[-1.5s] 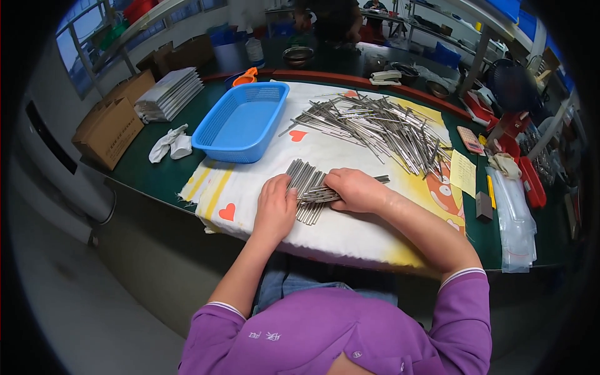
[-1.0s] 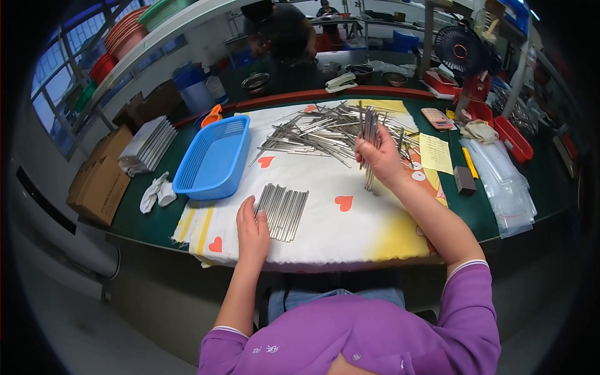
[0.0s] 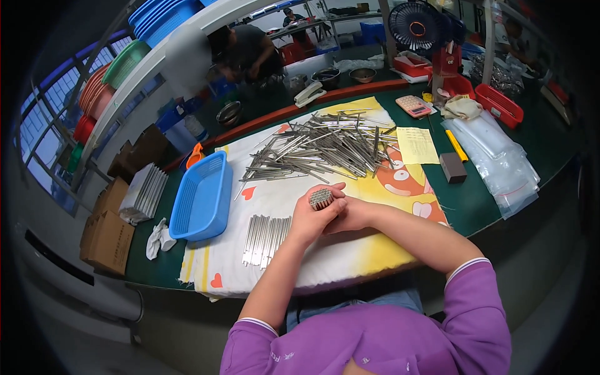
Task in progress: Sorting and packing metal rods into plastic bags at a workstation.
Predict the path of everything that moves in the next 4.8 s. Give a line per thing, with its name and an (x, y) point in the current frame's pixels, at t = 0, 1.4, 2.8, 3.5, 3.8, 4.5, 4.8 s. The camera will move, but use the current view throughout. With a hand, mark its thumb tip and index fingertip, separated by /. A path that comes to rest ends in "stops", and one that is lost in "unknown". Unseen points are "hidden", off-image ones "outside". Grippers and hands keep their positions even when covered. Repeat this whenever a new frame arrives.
bundle of metal rods: (324, 203) (419, 321) (417, 332) stops
left hand: (343, 203)/(339, 191) (423, 334)/(430, 329) (420, 343)/(425, 338) stops
right hand: (320, 231)/(314, 223) (412, 331)/(414, 322) (411, 336)/(415, 327) stops

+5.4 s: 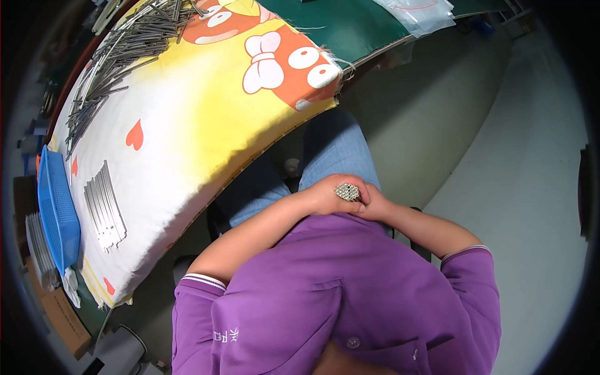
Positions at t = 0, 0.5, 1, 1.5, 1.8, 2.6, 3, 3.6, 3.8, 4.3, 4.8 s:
bundle of metal rods: (348, 193) (274, 187) (152, 87) (145, 72) (157, 79) (191, 66) (166, 78) (189, 94) (279, 158) (332, 205) (333, 206)
left hand: (360, 213)/(364, 203) (329, 229)/(325, 146) (181, 79)/(169, 60) (195, 83)/(190, 64) (191, 85)/(194, 87) (102, 93)/(128, 66) (172, 54)/(171, 54) (214, 78)/(205, 76) (324, 185)/(314, 167) (347, 223)/(354, 208) (342, 223)/(351, 206)
right hand: (342, 209)/(341, 197) (272, 195)/(254, 165) (154, 124)/(138, 104) (111, 79)/(126, 69) (125, 85)/(142, 71) (159, 89)/(175, 91) (178, 113)/(179, 88) (198, 138)/(196, 106) (285, 184)/(269, 158) (335, 217)/(331, 205) (332, 215)/(330, 204)

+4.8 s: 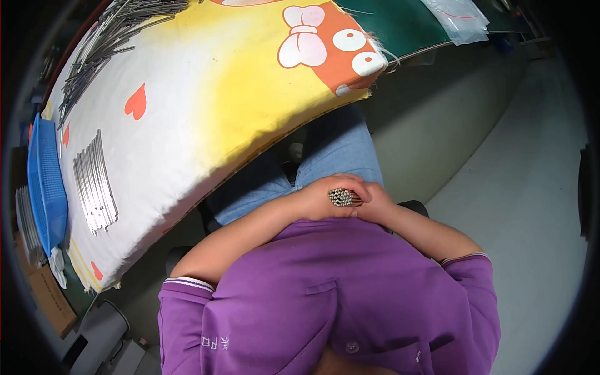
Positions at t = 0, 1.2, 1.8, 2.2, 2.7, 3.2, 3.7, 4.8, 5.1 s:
bundle of metal rods: (344, 198) (345, 197) (345, 201) (342, 192) (181, 34) (186, 47) (179, 48) (203, 32) (194, 34)
left hand: (353, 217)/(364, 201) (352, 217)/(365, 200) (352, 218)/(366, 203) (353, 213)/(364, 198) (253, 31)/(239, 24) (217, 44)/(213, 36) (172, 19)/(177, 24) (238, 23)/(237, 23) (233, 22)/(232, 19)
right hand: (341, 207)/(340, 195) (342, 206)/(342, 196) (343, 208)/(342, 195) (339, 205)/(335, 190) (188, 90)/(179, 63) outside outside outside outside

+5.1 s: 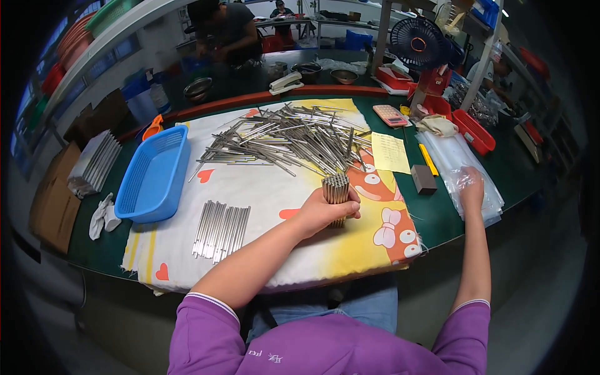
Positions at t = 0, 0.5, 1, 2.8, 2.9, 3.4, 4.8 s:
clear plastic zip bag: (457, 169) (464, 172) (549, 75) (390, 179) stops
clear plastic zip bag: hidden hidden hidden (463, 177) (462, 178) (498, 134) (362, 171)
right hand: (463, 178)/(463, 170) (479, 178)/(479, 171) unknown

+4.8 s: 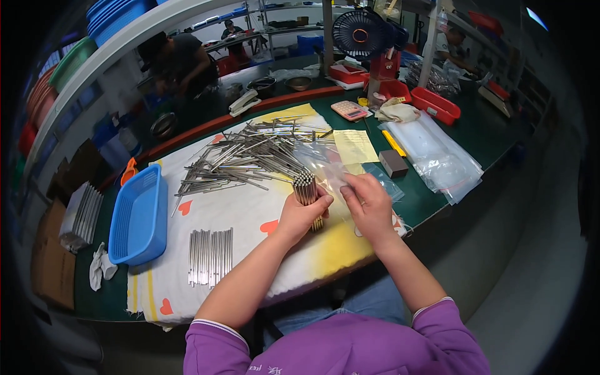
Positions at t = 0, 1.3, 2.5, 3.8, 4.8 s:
bundle of metal rods: (308, 200) (303, 203) (308, 200) (294, 206) (290, 204)
clear plastic zip bag: (328, 171) (350, 159) (332, 165) (350, 157) (339, 162)
left hand: (330, 196)/(326, 198) (321, 195)/(319, 197) (327, 193)/(324, 197) (310, 194)/(311, 195) (301, 187)/(297, 187)
right hand: (344, 190)/(344, 175) (331, 195)/(330, 191) (333, 197)/(330, 187) (319, 194)/(320, 191) (324, 195)/(317, 184)

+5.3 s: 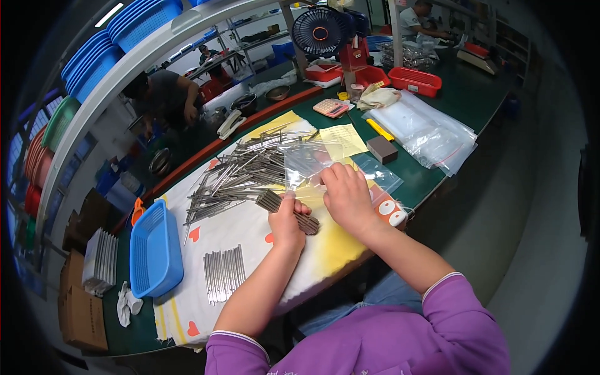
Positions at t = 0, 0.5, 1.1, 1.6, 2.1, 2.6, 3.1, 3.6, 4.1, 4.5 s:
bundle of metal rods: (288, 212) (287, 212) (292, 212) (297, 212) stops
clear plastic zip bag: (358, 170) (358, 170) (348, 174) (316, 172) (310, 175) (319, 180) (312, 187) (320, 176) stops
clear plastic zip bag: (312, 165) (302, 168) (272, 165) stops
left hand: (290, 192)/(289, 195) (289, 192)/(288, 196) (299, 192)/(296, 196) (311, 194)/(307, 197) (314, 193)/(311, 196) (315, 192)/(312, 197) (311, 192)/(308, 194) (314, 194)/(311, 196) (310, 194)/(309, 195) (313, 193)/(309, 191)
right hand: (329, 191)/(327, 181) (351, 170)/(354, 151) (373, 204)/(361, 177) (346, 177)/(346, 173) (321, 195)/(321, 193) (320, 199)/(319, 193) (324, 203)/(316, 195) (320, 200)/(322, 194) (323, 201)/(318, 194) (320, 197)/(321, 192)

